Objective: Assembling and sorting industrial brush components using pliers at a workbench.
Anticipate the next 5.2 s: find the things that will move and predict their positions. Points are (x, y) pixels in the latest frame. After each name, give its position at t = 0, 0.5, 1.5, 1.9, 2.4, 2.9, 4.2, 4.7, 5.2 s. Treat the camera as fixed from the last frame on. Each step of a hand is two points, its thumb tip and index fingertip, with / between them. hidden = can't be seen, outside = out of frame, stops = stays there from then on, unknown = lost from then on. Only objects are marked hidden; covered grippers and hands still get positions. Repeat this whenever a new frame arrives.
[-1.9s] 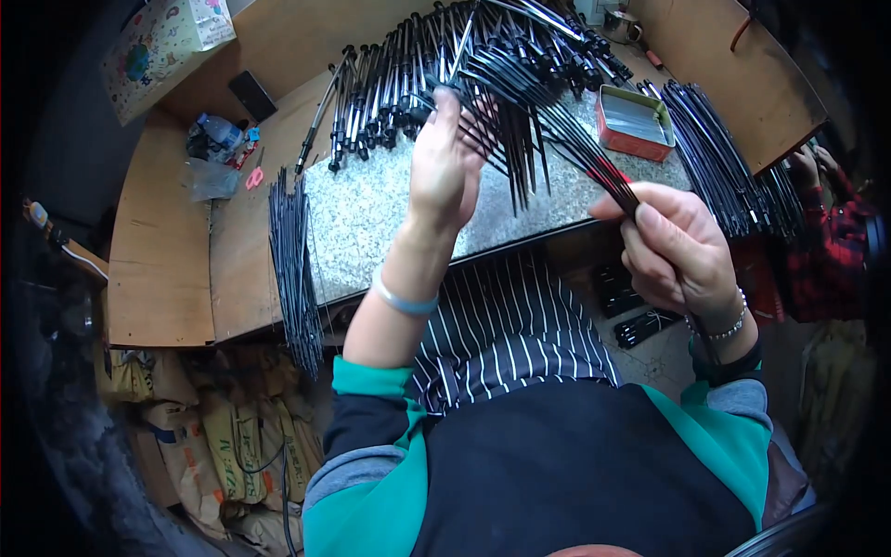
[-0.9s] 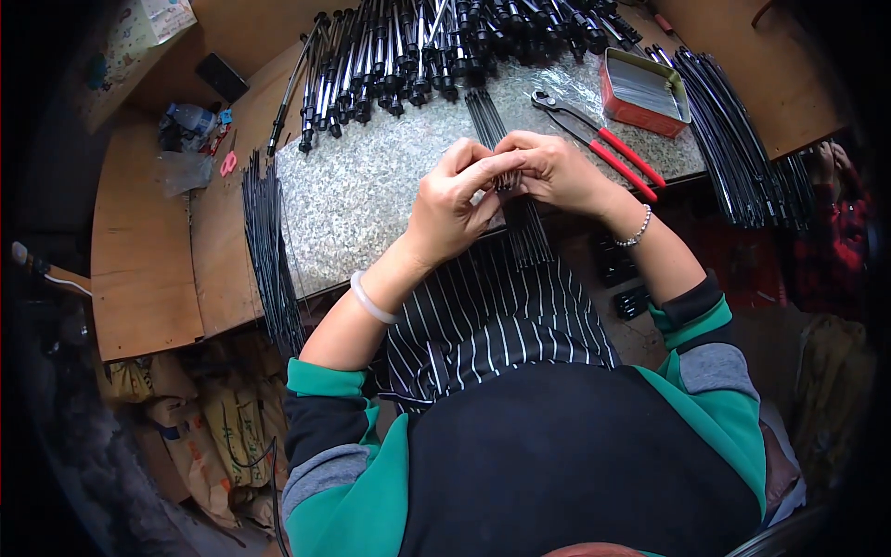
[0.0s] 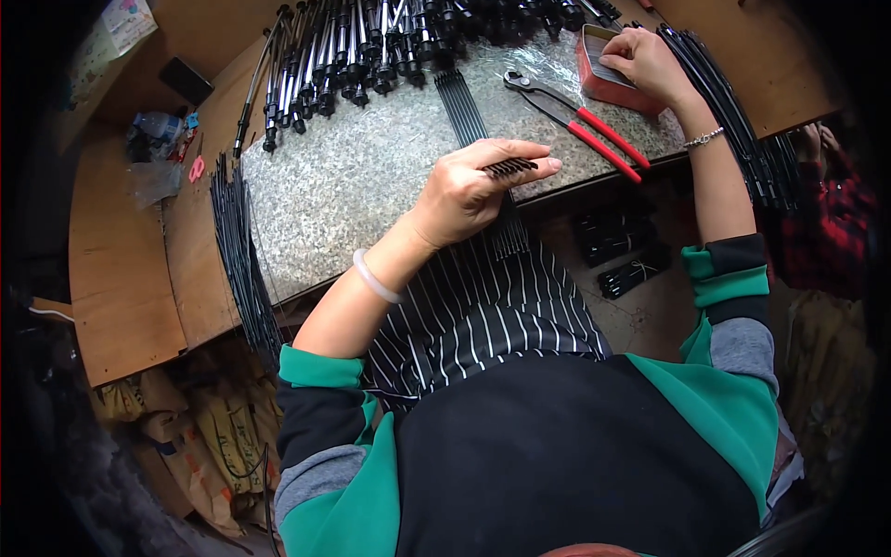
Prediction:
thin silver wire: hidden (545, 175) (528, 169) (526, 169) (521, 183) (511, 184) (507, 187) (507, 186) (502, 191)
left hand: (512, 181)/(559, 170) (511, 183)/(554, 173) (514, 183)/(547, 175) (518, 182)/(548, 175) (523, 189)/(546, 180) (518, 190)/(539, 181) (530, 193)/(536, 171) stops
right hand: (614, 58)/(615, 54) (569, 171)/(560, 158) (551, 170)/(544, 163) (549, 171)/(543, 165) (557, 180)/(545, 173) (554, 183)/(531, 177) (547, 192)/(520, 175) (548, 186)/(521, 170) (543, 189)/(516, 180)

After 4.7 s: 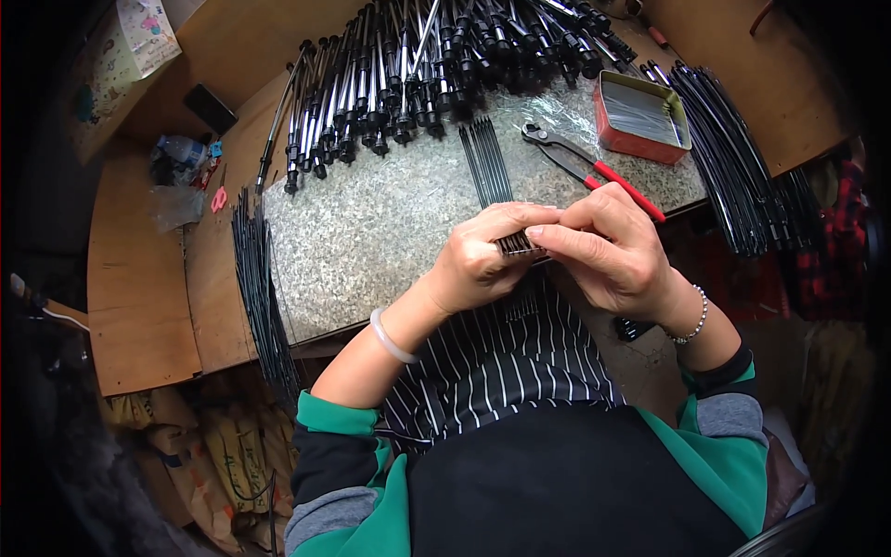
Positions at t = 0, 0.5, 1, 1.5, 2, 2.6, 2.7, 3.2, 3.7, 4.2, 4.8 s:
bundle of black metal ribs: (505, 230) (504, 231) (515, 237) (516, 258) (460, 362) (442, 346) (442, 346) (438, 348) (437, 352) stops
thin silver wire: (521, 251) (515, 256) (525, 305) (569, 329) (428, 476) (383, 457) (381, 455) (376, 455) stops
thin silver wire: hidden hidden hidden hidden (537, 231) (525, 243) (525, 242) (516, 246) (514, 250) (504, 249) (501, 251)
left hand: (542, 252)/(549, 236) (541, 256)/(551, 238) (518, 270)/(540, 230) (525, 298)/(550, 255) (486, 419)/(505, 363) (450, 420)/(462, 353) (451, 421)/(460, 353) (443, 430)/(457, 360) (438, 440)/(455, 371) (440, 435)/(454, 376) (440, 435)/(452, 379)
right hand: (561, 249)/(535, 235) (556, 252)/(530, 246) (545, 294)/(538, 284) (640, 111)/(643, 110) (577, 232)/(569, 222) (554, 256)/(542, 244) (553, 256)/(543, 244) (548, 262)/(535, 249) (547, 267)/(531, 254) (541, 268)/(522, 252) (542, 269)/(521, 250)

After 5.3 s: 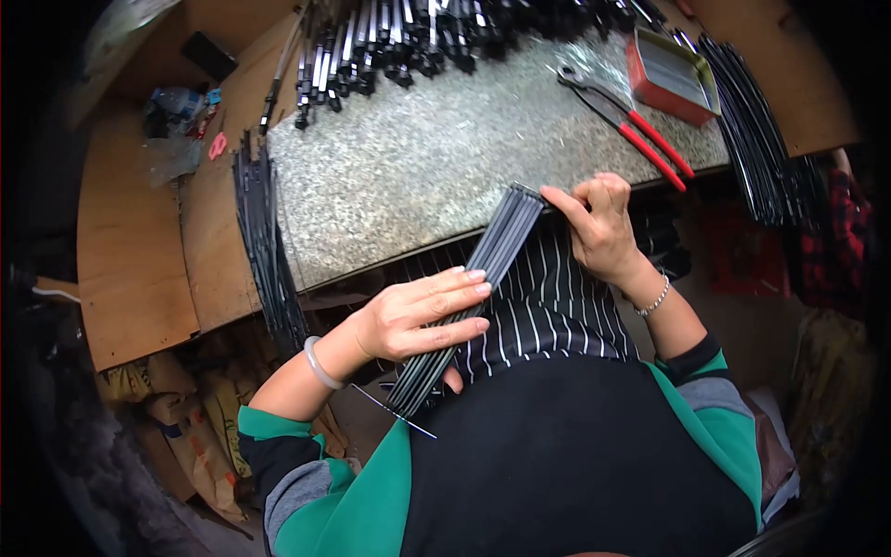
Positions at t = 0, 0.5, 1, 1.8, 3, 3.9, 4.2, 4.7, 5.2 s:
bundle of black metal ribs: (466, 295) (470, 296) (549, 151) (624, 189) (570, 224) (494, 243) (486, 229) (471, 217) (469, 240)
chrome shaft with black hubs: (281, 63) (281, 63) (281, 63) (245, 21) (456, 322) (384, 325) (380, 303) (379, 282) (410, 289)
thin silver wire: (394, 412) (400, 409) (512, 55) (628, 97) (525, 118) (424, 147) (417, 135) (411, 127) (434, 151)
thin silver wire: (529, 189) (527, 182) (503, 296) (547, 294) hidden hidden hidden hidden hidden
left hand: (468, 385)/(485, 323) (471, 380)/(490, 320) (547, 221)/(538, 157) (289, 71)/(282, 63) (369, 207)/(360, 86) (337, 228)/(279, 126) (352, 207)/(305, 112) (351, 189)/(323, 107) (356, 210)/(384, 125)
right hand: (567, 210)/(546, 188) (546, 215)/(542, 179) (534, 262)/(504, 217) (598, 217)/(562, 210) (547, 251)/(539, 261) (465, 277)/(470, 286) (455, 262)/(461, 277) (444, 249)/(446, 262) (456, 242)/(442, 222)

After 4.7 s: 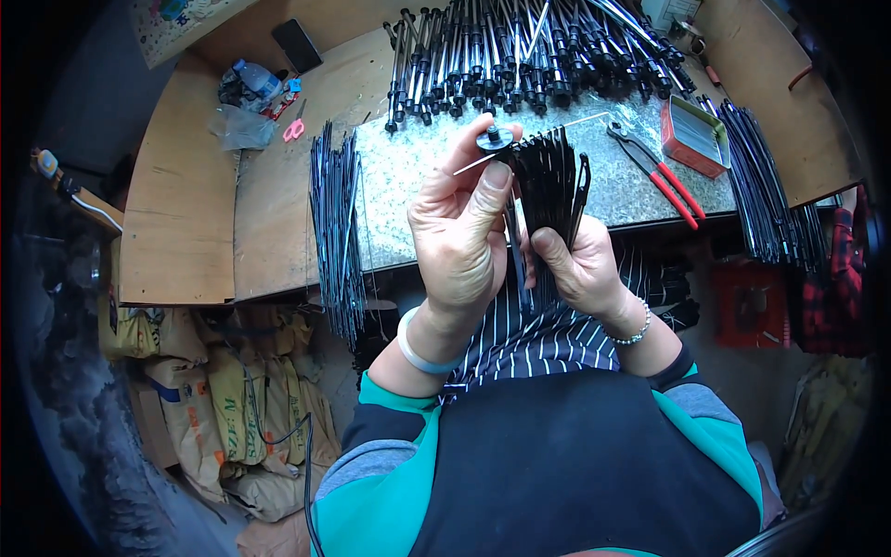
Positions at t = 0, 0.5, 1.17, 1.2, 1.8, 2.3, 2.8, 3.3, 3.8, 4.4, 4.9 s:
bundle of black metal ribs: (550, 216) (554, 226) (544, 221) (544, 222) (547, 232) (540, 241) (541, 245) (543, 247) (522, 245) (501, 262) (482, 236)
chrome shaft with black hubs: (512, 230) (563, 255) (562, 242) (562, 243) (575, 250) (575, 255) (574, 258) (572, 253) (543, 253) (545, 267) (489, 251)
thin silver wire: (530, 143) (541, 163) (565, 151) (565, 152) (560, 166) (545, 176) (539, 188) (539, 191) (522, 192) (514, 244) (498, 199)
thin silver wire: hidden hidden hidden hidden hidden hidden hidden hidden hidden (547, 310) (523, 305)
left hand: (497, 169)/(482, 113) (504, 182)/(519, 137) (468, 176)/(498, 135) (475, 176)/(501, 136) (514, 179)/(521, 142) (515, 189)/(517, 148) (511, 201)/(517, 156) (498, 195)/(526, 158) (494, 197)/(533, 158) (542, 225)/(536, 201) (508, 194)/(513, 183)
right hand: (530, 235)/(524, 249) (538, 232)/(524, 220) (538, 224)/(537, 205) (538, 226)/(538, 207) (541, 226)/(536, 217) (548, 235)/(557, 214) (551, 237)/(551, 224) (548, 233)/(548, 234) (530, 264)/(531, 255) (599, 229)/(613, 226) (649, 218)/(653, 202)

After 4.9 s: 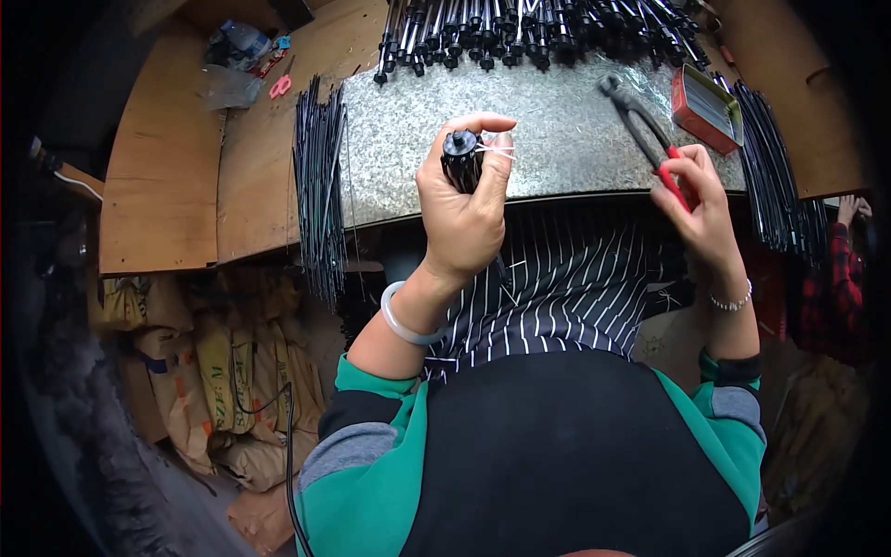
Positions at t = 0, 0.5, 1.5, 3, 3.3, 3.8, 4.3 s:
bundle of black metal ribs: (471, 188) (469, 185) (471, 200) (481, 192) (641, 111) (538, 86) (557, 87)
red-handled pliers: (654, 146) (608, 179) (582, 248) (646, 134) (696, 131) stops
chrome shaft with black hubs: (471, 188) (469, 185) (471, 200) (491, 206) (705, 92) (523, 4) outside
thin silver wire: (490, 148) (487, 141) (491, 177) hidden hidden hidden hidden
thin silver wire: (515, 267) (509, 284) (513, 268) hidden hidden (564, 30) (601, 12)
left hand: (502, 143)/(508, 131) (502, 152)/(510, 137) (523, 184)/(532, 165) (393, 95)/(450, 72) (581, 194)/(589, 195) (573, 71)/(524, 3) (593, 34)/outside
right hand: (656, 185)/(661, 169) (638, 214)/(645, 185) (631, 328)/(600, 279) (627, 162)/(642, 117) (627, 92)/(598, 47) (549, 106)/(561, 49) (584, 68)/(585, 19)

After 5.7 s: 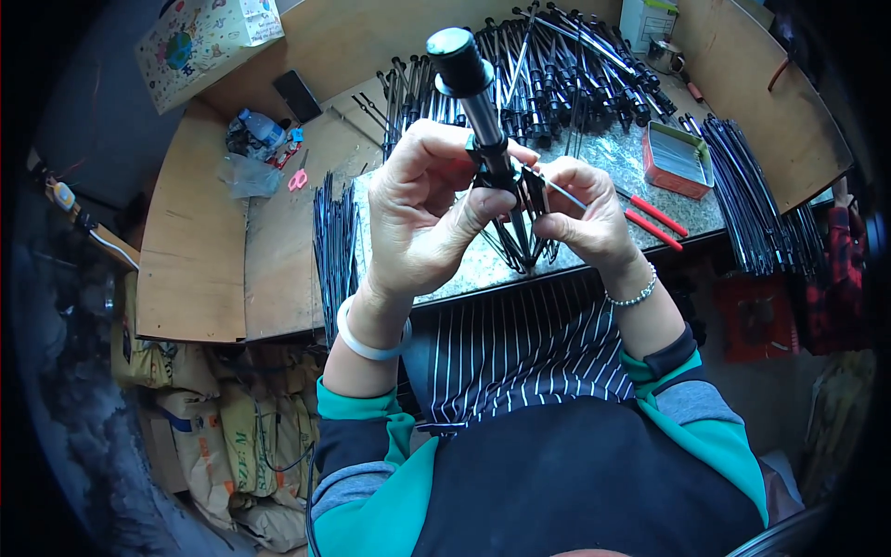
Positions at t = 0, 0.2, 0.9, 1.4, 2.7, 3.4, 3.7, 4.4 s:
bundle of black metal ribs: (518, 216) (513, 219) (502, 211) (527, 207) (525, 224) (514, 215) (511, 209) (495, 196)
chrome shaft with black hubs: (491, 153) (489, 150) (485, 129) (533, 117) (519, 147) (497, 133) (493, 130) (486, 143)
thin silver wire: (548, 184) (530, 169) (521, 152) (558, 141) (557, 153) (528, 143) (531, 141) (522, 142)
left hand: (512, 203)/(478, 147) (514, 202)/(477, 154) (519, 175)/(478, 141) (436, 239)/(302, 177) (549, 209)/(548, 151) (518, 170)/(515, 103) (517, 165)/(511, 98) (531, 167)/(508, 107)
right hand: (532, 226)/(529, 190) (522, 235)/(519, 196) (518, 212)/(512, 173) (531, 203)/(525, 153) (530, 234)/(526, 216) (517, 222)/(522, 202) stops

